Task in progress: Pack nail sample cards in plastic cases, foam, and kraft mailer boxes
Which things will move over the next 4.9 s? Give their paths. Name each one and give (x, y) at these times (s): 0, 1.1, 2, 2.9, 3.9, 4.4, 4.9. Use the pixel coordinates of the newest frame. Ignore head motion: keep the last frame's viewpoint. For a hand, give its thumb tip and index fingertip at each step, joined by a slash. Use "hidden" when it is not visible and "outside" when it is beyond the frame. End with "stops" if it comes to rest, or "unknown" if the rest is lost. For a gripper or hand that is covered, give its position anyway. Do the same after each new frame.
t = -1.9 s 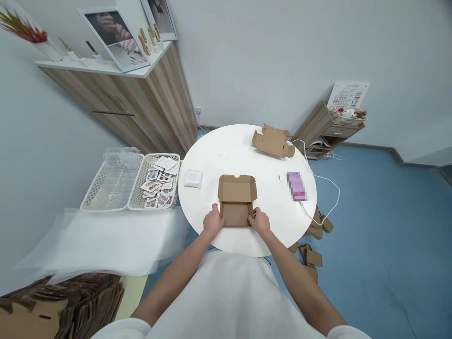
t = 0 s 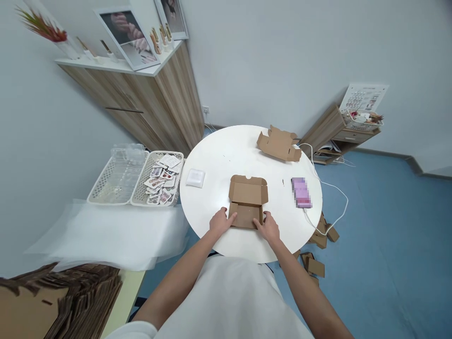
kraft mailer box: (247, 204) (247, 199) (247, 199) (247, 199) (245, 201) (243, 215) (243, 222)
white foam-wrapped packet: (196, 178) (195, 179) (249, 209) (249, 219) (247, 218) (247, 218) hidden
left hand: (235, 214)/(227, 212) (191, 181)/(191, 175) (241, 214)/(243, 203) (241, 223)/(242, 216) (229, 201)/(229, 197) (223, 211)/(228, 208) (231, 222)/(228, 214)
right hand: (257, 220)/(264, 213) (201, 180)/(201, 176) (257, 220)/(255, 209) (258, 227)/(252, 222) (262, 194)/(258, 192) (266, 218)/(260, 204) (261, 223)/(262, 216)

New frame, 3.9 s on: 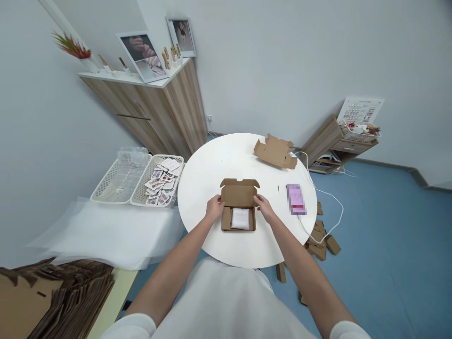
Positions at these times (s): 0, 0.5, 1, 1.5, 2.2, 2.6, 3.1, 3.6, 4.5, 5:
kraft mailer box: (239, 205) (237, 219) (236, 226) (237, 227) (241, 225) (248, 223) (247, 213) (244, 214) stops
left hand: (223, 204)/(224, 201) (217, 214)/(222, 211) (224, 225)/(222, 218) (222, 230)/(221, 223) (225, 239)/(224, 222) (233, 225)/(232, 214) (232, 211)/(233, 203) (230, 211)/(232, 202) (231, 213)/(233, 205) (229, 211)/(227, 207)
right hand: (255, 198)/(252, 197) (258, 222)/(253, 209) (254, 227)/(255, 221) (256, 233)/(256, 228) (255, 246)/(257, 227) (269, 222)/(265, 215) (265, 205)/(266, 216) (263, 208)/(263, 217) (263, 213)/(261, 215) (261, 218)/(261, 214)

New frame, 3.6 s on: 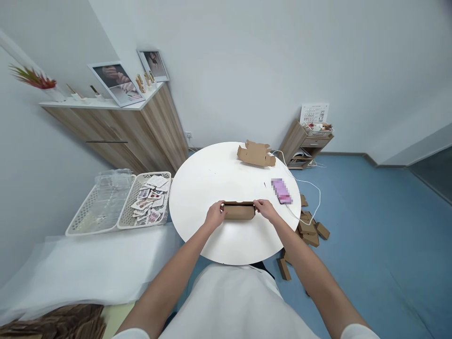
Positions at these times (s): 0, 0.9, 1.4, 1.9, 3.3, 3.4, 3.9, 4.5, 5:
kraft mailer box: (239, 211) (240, 212) (238, 214) (240, 220) (303, 234) (318, 239) (352, 225) hidden hidden
left hand: (225, 212)/(226, 203) (227, 213)/(227, 205) (224, 211)/(222, 209) (225, 231)/(226, 224) (292, 236)/(288, 224) (307, 240)/(303, 227) (339, 239)/(336, 228) (288, 234)/(283, 226) (184, 281)/(180, 270)
right hand: (255, 201)/(256, 210) (256, 205)/(254, 208) (255, 211)/(254, 209) (254, 232)/(255, 224) (313, 250)/(320, 242) (328, 255)/(335, 249) (360, 248)/(364, 241) (303, 232)/(296, 225) (217, 252)/(213, 243)

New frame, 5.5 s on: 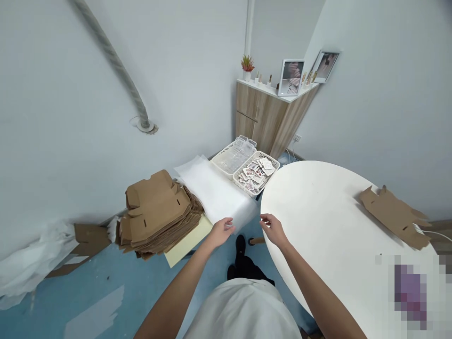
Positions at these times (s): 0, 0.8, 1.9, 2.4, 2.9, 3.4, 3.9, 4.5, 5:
nail sample card: hidden (250, 177) (247, 179) (246, 177) (267, 217) (288, 254) (336, 281) (365, 294) (384, 299)
left hand: (235, 227)/(233, 219) (249, 184)/(247, 174) (246, 182)/(245, 178) (245, 179)/(243, 172) (261, 212)/(264, 209) (285, 248)/(286, 246) (333, 270)/(329, 263) (361, 284)/(353, 283) (371, 296)/(362, 285)
right hand: (262, 221)/(259, 216) (252, 183)/(251, 175) (250, 183)/(252, 179) (249, 183)/(252, 184) (273, 223)/(275, 226) (291, 273)/(292, 273) (350, 300)/(343, 298) (386, 311)/(371, 298) (396, 316)/(384, 312)

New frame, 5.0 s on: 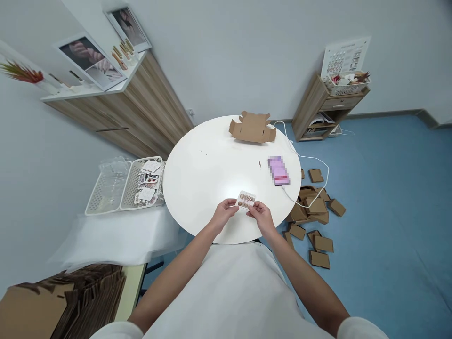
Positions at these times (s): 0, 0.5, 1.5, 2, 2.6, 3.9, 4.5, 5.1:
nail sample card: (246, 201) (239, 205) (191, 199) (186, 199) (180, 189) stops
left hand: (238, 208)/(238, 203) (235, 213)/(233, 199) (185, 205)/(186, 196) (182, 206)/(180, 198) (176, 197)/(173, 189) (174, 195)/(171, 187) (182, 223)/(185, 218) (170, 253)/(171, 245)
right hand: (250, 207)/(251, 207) (245, 210)/(247, 202) (194, 205)/(194, 195) (187, 206)/(191, 196) (178, 197)/(186, 187) (176, 197)/(184, 184) (193, 213)/(197, 206) (173, 233)/(174, 230)

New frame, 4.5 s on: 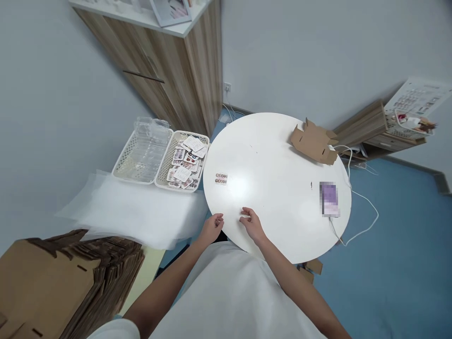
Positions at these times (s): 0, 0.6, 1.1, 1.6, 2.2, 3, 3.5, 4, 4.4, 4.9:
clear plastic case: hidden hidden hidden (145, 172) (148, 173) (140, 173) (189, 200) (258, 240) (276, 238) (276, 230)
left hand: (223, 222)/(224, 216) (214, 255)/(211, 244) (154, 215)/(151, 205) (139, 176)/(137, 166) (140, 177)/(142, 163) (133, 176)/(135, 171) (181, 194)/(188, 187) (257, 228)/(254, 213) (268, 226)/(267, 217) (269, 225)/(269, 215)
right hand: (242, 218)/(243, 209) (221, 236)/(219, 230) (167, 208)/(167, 201) (145, 181)/(152, 164) (140, 179)/(160, 165) (148, 175)/(151, 166) (203, 204)/(202, 190) (279, 234)/(270, 231) (292, 246)/(291, 242) (291, 240)/(290, 236)

